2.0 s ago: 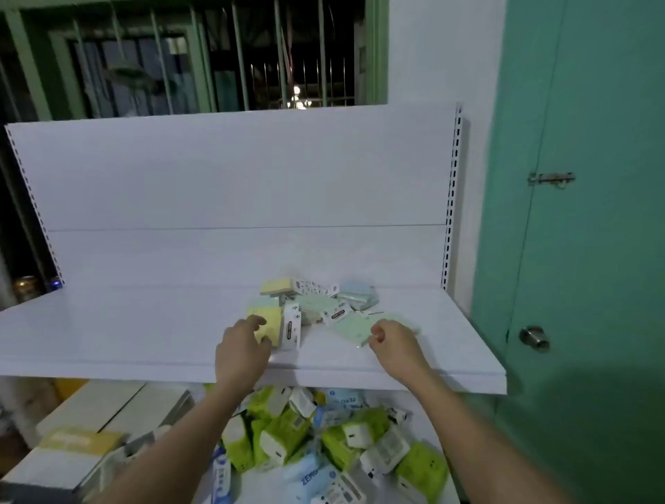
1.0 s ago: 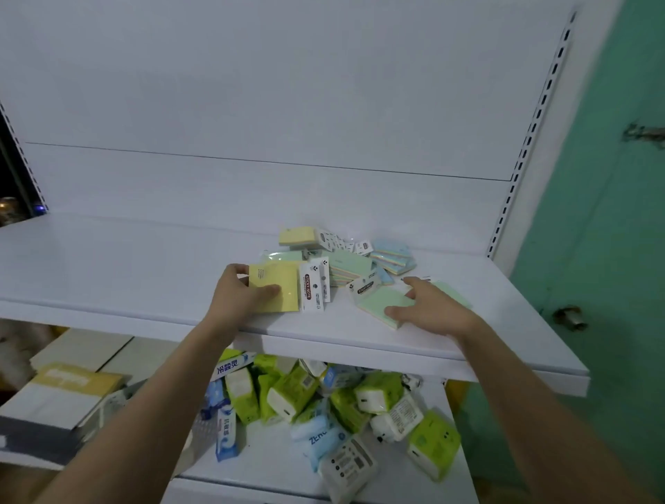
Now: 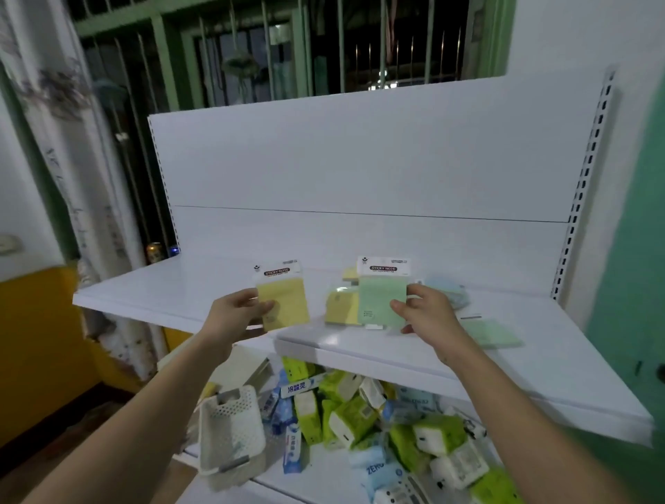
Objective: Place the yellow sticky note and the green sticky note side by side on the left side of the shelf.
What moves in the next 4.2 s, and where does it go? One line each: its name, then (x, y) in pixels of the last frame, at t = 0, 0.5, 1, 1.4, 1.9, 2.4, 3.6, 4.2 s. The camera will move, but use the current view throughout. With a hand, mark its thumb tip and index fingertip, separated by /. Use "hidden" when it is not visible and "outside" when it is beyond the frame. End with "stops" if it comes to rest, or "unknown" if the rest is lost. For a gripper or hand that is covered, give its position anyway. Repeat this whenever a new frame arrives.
yellow sticky note pack: (282, 297) (119, 302) (54, 281) (89, 246) (146, 238) (177, 244) stops
green sticky note pack: (382, 293) (233, 286) (165, 267) (173, 247) (205, 241) (216, 248) (219, 242) (219, 242)
left hand: (273, 304)/(271, 299) (110, 308)/(112, 302) (50, 288)/(50, 283) (83, 253)/(86, 249) (145, 245)/(146, 239) (176, 249)/(179, 246) (172, 237)/(173, 237) (192, 231)/(199, 240)
right hand: (395, 304)/(392, 297) (231, 296)/(232, 289) (165, 272)/(161, 269) (173, 251)/(170, 248) (204, 245)/(204, 243) (217, 253)/(219, 249) (228, 243)/(227, 244) (209, 233)/(220, 240)

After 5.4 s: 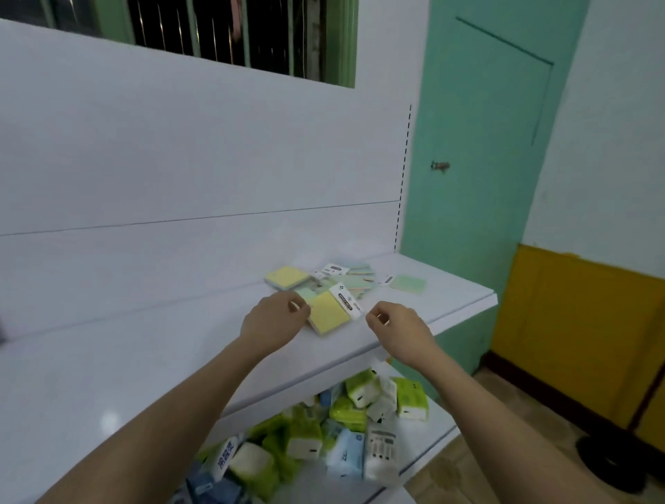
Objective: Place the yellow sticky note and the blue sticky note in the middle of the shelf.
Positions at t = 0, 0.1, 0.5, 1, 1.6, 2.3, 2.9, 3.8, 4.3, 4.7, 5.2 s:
yellow sticky note pack: (292, 277) (292, 277) (292, 277) (294, 273) (287, 275) (284, 257) (256, 266) outside outside outside outside
blue sticky note pack: (351, 269) (351, 269) (351, 269) (351, 269) (361, 255) (346, 243) (326, 249) (135, 323) (53, 309) (46, 310) (90, 302)
left hand: (307, 304)/(305, 306) (308, 296)/(308, 298) (301, 266)/(299, 261) (299, 268)/(272, 264) (295, 271)/(272, 261) (284, 266)/(281, 261) (264, 280)/(252, 272) outside outside outside outside
right hand: (369, 314)/(373, 328) (367, 305)/(370, 318) (364, 263)/(362, 270) (353, 253)/(361, 254) (360, 252)/(366, 243) (349, 254)/(346, 244) (331, 256)/(331, 247) (161, 326)/(158, 308) (80, 312)/(79, 300) (69, 312)/(73, 301) (110, 308)/(110, 297)

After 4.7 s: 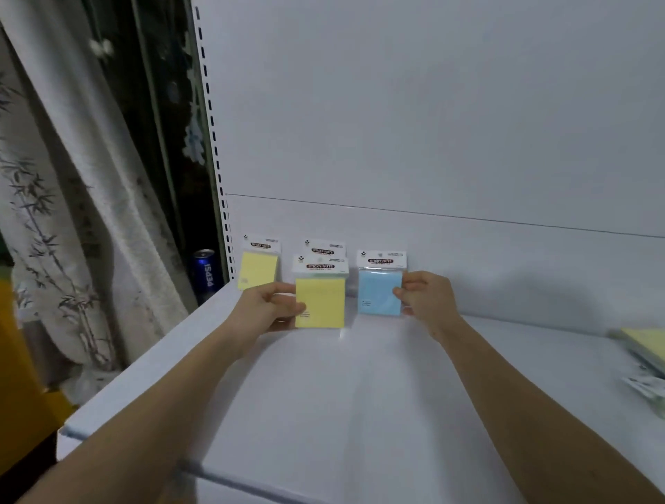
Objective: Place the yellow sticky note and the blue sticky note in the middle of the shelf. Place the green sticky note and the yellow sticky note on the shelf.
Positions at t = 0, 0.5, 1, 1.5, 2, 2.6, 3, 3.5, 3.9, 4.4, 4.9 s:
yellow sticky note pack: (320, 294) (325, 301) (320, 300) (263, 281) (265, 275) (262, 277) (257, 272) stops
blue sticky note pack: (380, 285) (408, 287) stops
left hand: (302, 311)/(300, 294) (305, 315)/(307, 300) (301, 316)/(302, 302) (240, 296)/(235, 282) (238, 289)/(236, 277) (240, 271)/(241, 264) (292, 296)/(296, 290) (443, 376)/(432, 359) outside outside outside
right hand: (395, 293)/(399, 282) (420, 298)/(423, 288) (437, 270)/(432, 275) (325, 313)/(334, 328) (311, 315)/(320, 321) (310, 316)/(318, 324) (318, 311)/(334, 322) (469, 388)/(480, 386) outside outside outside

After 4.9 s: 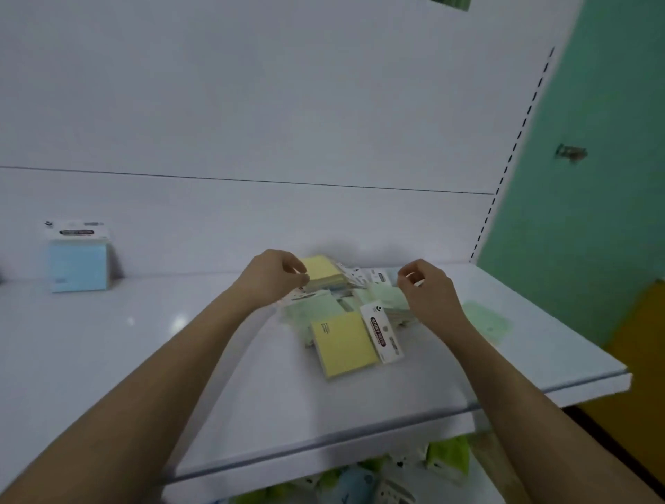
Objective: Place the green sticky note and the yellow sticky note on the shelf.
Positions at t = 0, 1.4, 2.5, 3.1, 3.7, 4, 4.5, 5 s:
green sticky note pack: (312, 309) (293, 287) (256, 260) (85, 391) outside outside outside outside
yellow sticky note pack: (324, 270) (335, 258) (348, 253) (260, 338) outside outside outside (23, 260)
left hand: (307, 276)/(307, 273) (285, 275)/(288, 264) (248, 260)/(244, 253) (43, 428)/(40, 398) unknown
right hand: (400, 277)/(398, 278) (347, 256)/(356, 226) (368, 263)/(365, 246) (296, 345)/(294, 338) outside outside outside (35, 272)/(19, 259)

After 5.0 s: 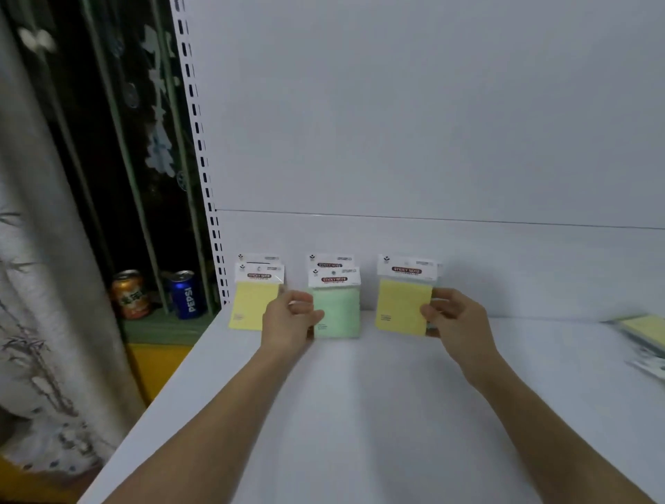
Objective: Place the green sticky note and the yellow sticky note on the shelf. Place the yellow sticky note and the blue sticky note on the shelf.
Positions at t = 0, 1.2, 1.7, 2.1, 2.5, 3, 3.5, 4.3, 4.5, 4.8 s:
yellow sticky note pack: (405, 297) (394, 296) (287, 295) (258, 305) (254, 308) stops
left hand: (321, 319)/(315, 305) (308, 294)/(299, 285) (229, 343)/(233, 336) (222, 370)/(230, 353) (220, 373)/(226, 358) (246, 352)/(248, 347) (406, 380)/(388, 384) outside outside outside
right hand: (424, 310)/(423, 299) (413, 308)/(410, 295) (301, 302)/(303, 292) (265, 313)/(269, 306) (266, 313)/(271, 304) (279, 339)/(288, 359) (474, 391)/(491, 412) outside outside outside

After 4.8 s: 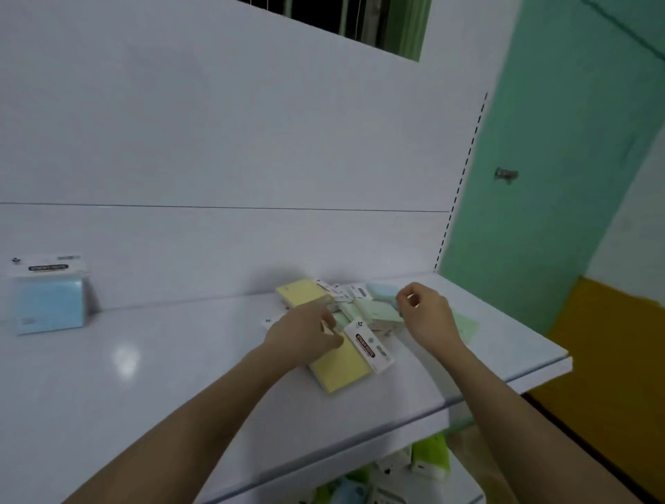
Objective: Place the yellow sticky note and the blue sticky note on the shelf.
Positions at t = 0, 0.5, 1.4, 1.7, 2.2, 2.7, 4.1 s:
yellow sticky note pack: (348, 360) (353, 357) (346, 281) (334, 283) (346, 281) (289, 290) outside
blue sticky note pack: (376, 292) (376, 292) (378, 294) (386, 291) (388, 263) (348, 262) outside
left hand: (341, 335)/(336, 324) (351, 352)/(338, 336) (338, 274)/(328, 269) (322, 285)/(314, 277) (333, 285)/(330, 280) (278, 301)/(261, 294) outside
right hand: (403, 296)/(398, 303) (397, 279)/(394, 283) (388, 298)/(387, 283) (391, 293)/(394, 282) (401, 267)/(403, 261) (367, 266)/(364, 259) outside

